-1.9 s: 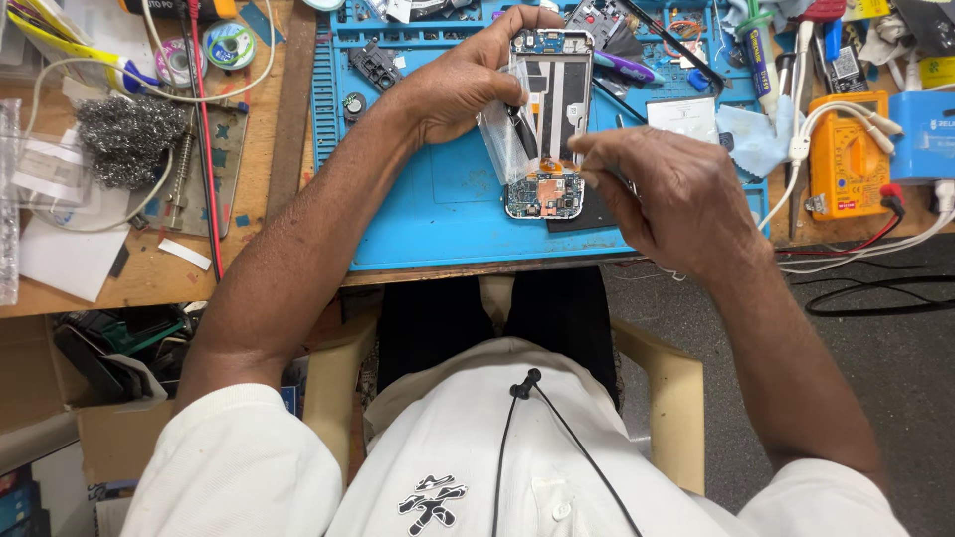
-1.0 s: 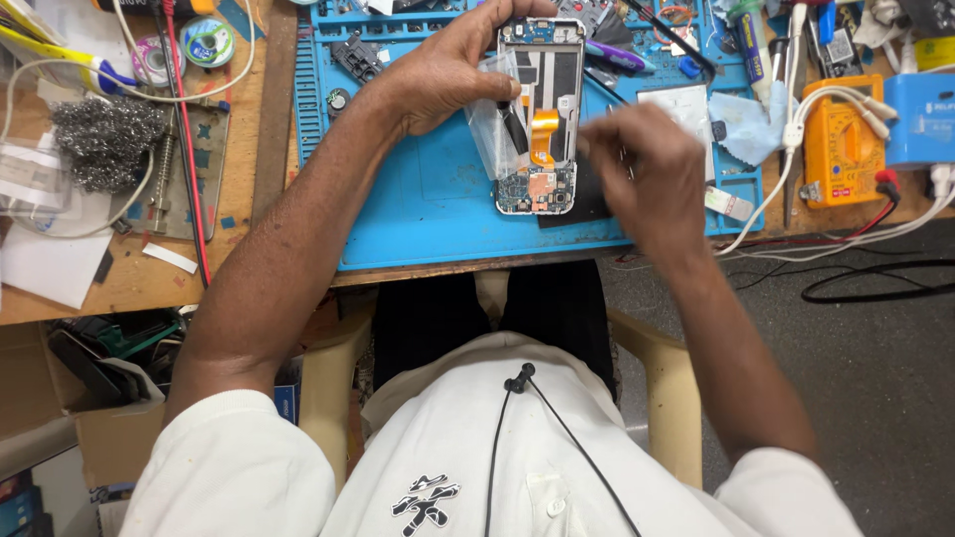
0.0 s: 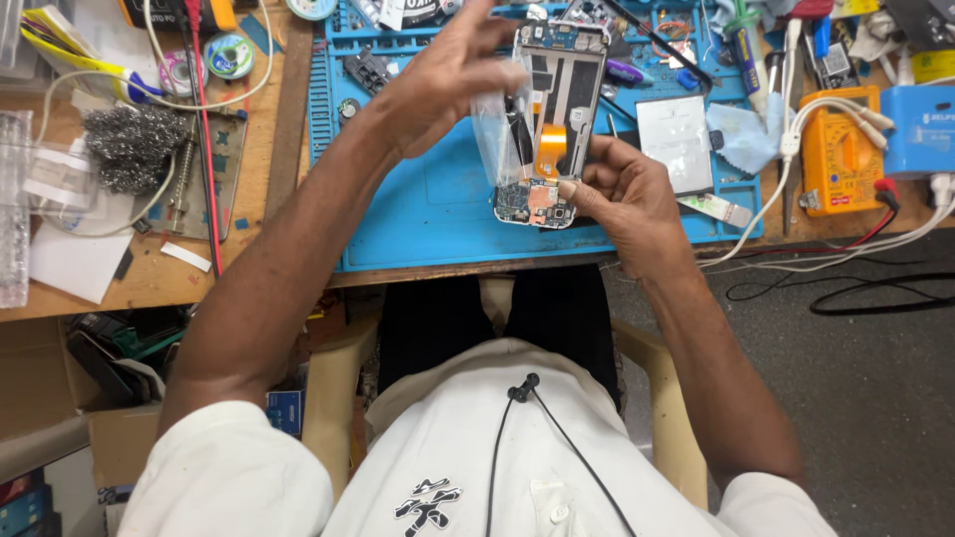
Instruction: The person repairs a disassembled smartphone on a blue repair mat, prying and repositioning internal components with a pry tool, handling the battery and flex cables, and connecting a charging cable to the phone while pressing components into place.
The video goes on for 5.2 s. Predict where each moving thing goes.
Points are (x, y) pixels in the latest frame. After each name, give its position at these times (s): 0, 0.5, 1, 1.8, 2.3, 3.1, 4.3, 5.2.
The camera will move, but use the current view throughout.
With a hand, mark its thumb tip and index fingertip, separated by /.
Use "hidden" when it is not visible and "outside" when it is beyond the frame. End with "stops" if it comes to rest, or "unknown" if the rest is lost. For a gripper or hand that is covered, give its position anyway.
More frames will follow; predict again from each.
disassembled smartphone with orange flex cable: (549, 125) (591, 107) (585, 127) (560, 140) (533, 142) (534, 146) (521, 179) (489, 178)
left hand: (506, 74)/outside (561, 182)/(567, 164) (536, 189)/(543, 162) (533, 166)/(527, 127) (555, 160)/(557, 123) (578, 156)/(579, 129) (566, 138)/(559, 128) (466, 236)/(473, 197)
right hand: (559, 188)/(561, 148) (599, 177)/(625, 110) (653, 169)/(700, 93) (637, 127)/(636, 63) (611, 174)/(615, 111) (619, 154)/(626, 116) (593, 157)/(593, 137) (562, 154)/(559, 134)

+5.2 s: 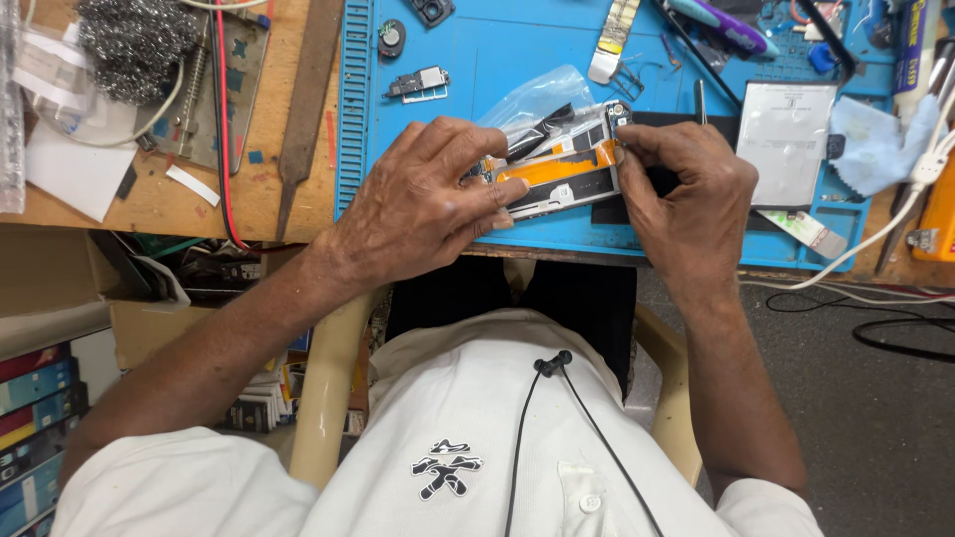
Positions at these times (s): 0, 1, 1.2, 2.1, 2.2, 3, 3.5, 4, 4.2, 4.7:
disassembled smartphone with orange flex cable: (540, 170) (565, 154) (581, 149) (562, 169) (561, 171) (579, 169) (527, 197) (512, 192) (546, 147) (608, 51)
left hand: (506, 230)/(521, 191) (565, 227)/(594, 151) (582, 222)/(605, 143) (604, 141)/(612, 115) (609, 148)/(611, 126) (590, 142)/(626, 65) (484, 174)/(505, 106) (491, 154)/(510, 83) (534, 52)/(562, 8) outside
right hand: (624, 152)/(626, 131) (662, 150)/(665, 119) (662, 164)/(664, 136) (637, 184)/(623, 146) (633, 187)/(619, 149) (664, 176)/(681, 131) (613, 216)/(644, 160) (613, 97)/(624, 60) (639, 46)/outside outside

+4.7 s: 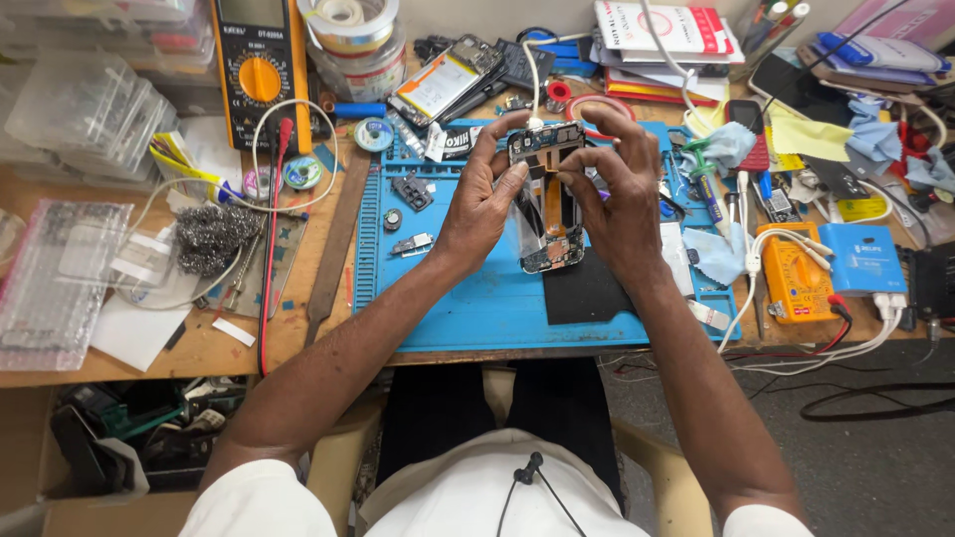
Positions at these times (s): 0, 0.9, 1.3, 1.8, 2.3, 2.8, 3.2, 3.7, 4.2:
disassembled smartphone with orange flex cable: (549, 200) (531, 197) (529, 194) (531, 195) (522, 193) (516, 196) stops
left hand: (525, 168)/(526, 121) (508, 146)/(507, 139) (503, 144)/(511, 135) (504, 152)/(514, 135) (497, 153)/(509, 137) stops
right hand: (562, 174)/(571, 166) (530, 162)/(532, 151) (517, 178)/(530, 149) (529, 179)/(535, 151) (524, 179)/(525, 151) stops

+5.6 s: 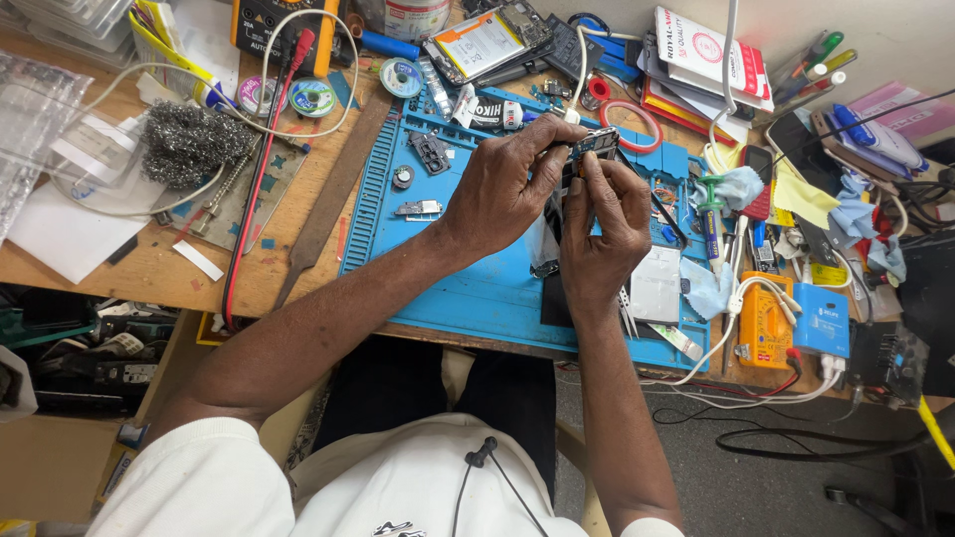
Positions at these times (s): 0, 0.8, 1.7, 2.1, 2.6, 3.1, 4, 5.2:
disassembled smartphone with orange flex cable: (567, 198) (567, 205) (591, 227) (582, 225) (571, 223) (580, 221) (577, 221) (569, 242)
left hand: (566, 149)/(580, 135) (566, 170)/(576, 148) (598, 169)/(598, 150) (571, 149)/(583, 141) (560, 161)/(573, 138) (585, 172)/(583, 146) (583, 173)/(588, 142) (568, 184)/(576, 160)
right hand: (577, 182)/(587, 157) (571, 185)/(580, 163) (603, 174)/(613, 151) (605, 169)/(600, 136) (584, 166)/(575, 137) (602, 181)/(633, 110) (576, 259)/(587, 212) (573, 325)/(588, 248)

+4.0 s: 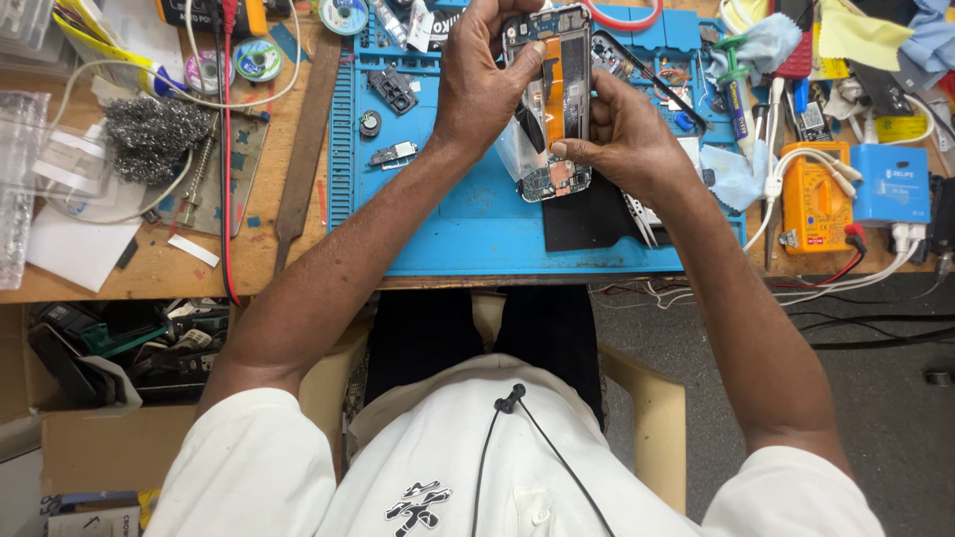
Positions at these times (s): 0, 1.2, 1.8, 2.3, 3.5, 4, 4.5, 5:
disassembled smartphone with orange flex cable: (549, 104) (540, 129) (541, 118) (537, 111) (553, 121) (554, 129) (560, 142) (554, 140)
metal tweezers: (642, 221) (642, 221) (642, 221) (642, 221) (693, 75) (638, 60) (649, 73) (638, 126)
left hand: (543, 44)/(539, 2) (529, 62)/(532, 29) (527, 59)/(541, 16) (526, 53)/(537, 7) (541, 69)/(566, 14) (533, 68)/(575, 22) (568, 87)/(594, 37) (561, 82)/(580, 39)
right hand: (556, 149)/(561, 91) (561, 221)/(555, 127) (567, 99)/(564, 56) (586, 47)/outside (655, 83)/(667, 68) (602, 70)/(616, 53) (625, 71)/(635, 60) (612, 128)/(617, 122)

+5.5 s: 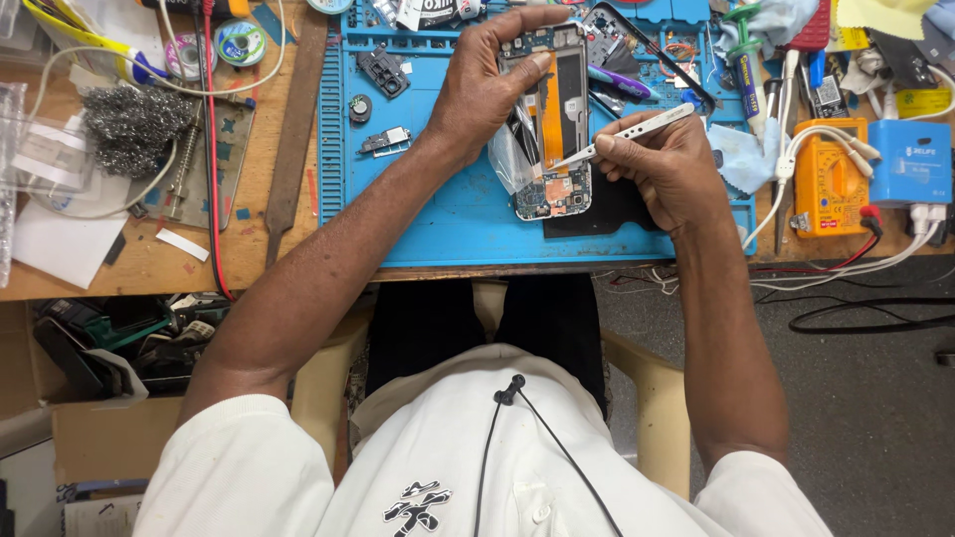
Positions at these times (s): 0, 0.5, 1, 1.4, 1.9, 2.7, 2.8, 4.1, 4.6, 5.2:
disassembled smartphone with orange flex cable: (546, 122) (547, 120) (540, 117) (531, 123) (530, 132) (587, 134) (594, 153) (579, 149) stops
metal tweezers: (624, 136) (707, 131) hidden hidden hidden (663, 251) stops
left hand: (548, 61)/(567, 18) (553, 57)/(569, 6) (542, 56)/(558, 12) (530, 54)/(544, 11) (531, 61)/(544, 27) (525, 129)/(525, 74) (566, 187)/(577, 135) (580, 61)/(584, 61) (571, 57)/(584, 61) (562, 61)/(590, 34)
right hand: (601, 143)/(606, 136) (677, 129)/(676, 107) (518, 169)/(535, 100) (517, 205)/(531, 142) (519, 211)/(550, 180) (676, 91)/(705, 19) (653, 66)/outside (633, 67)/(624, 42) (620, 76)/(616, 51) (623, 82)/(634, 38)

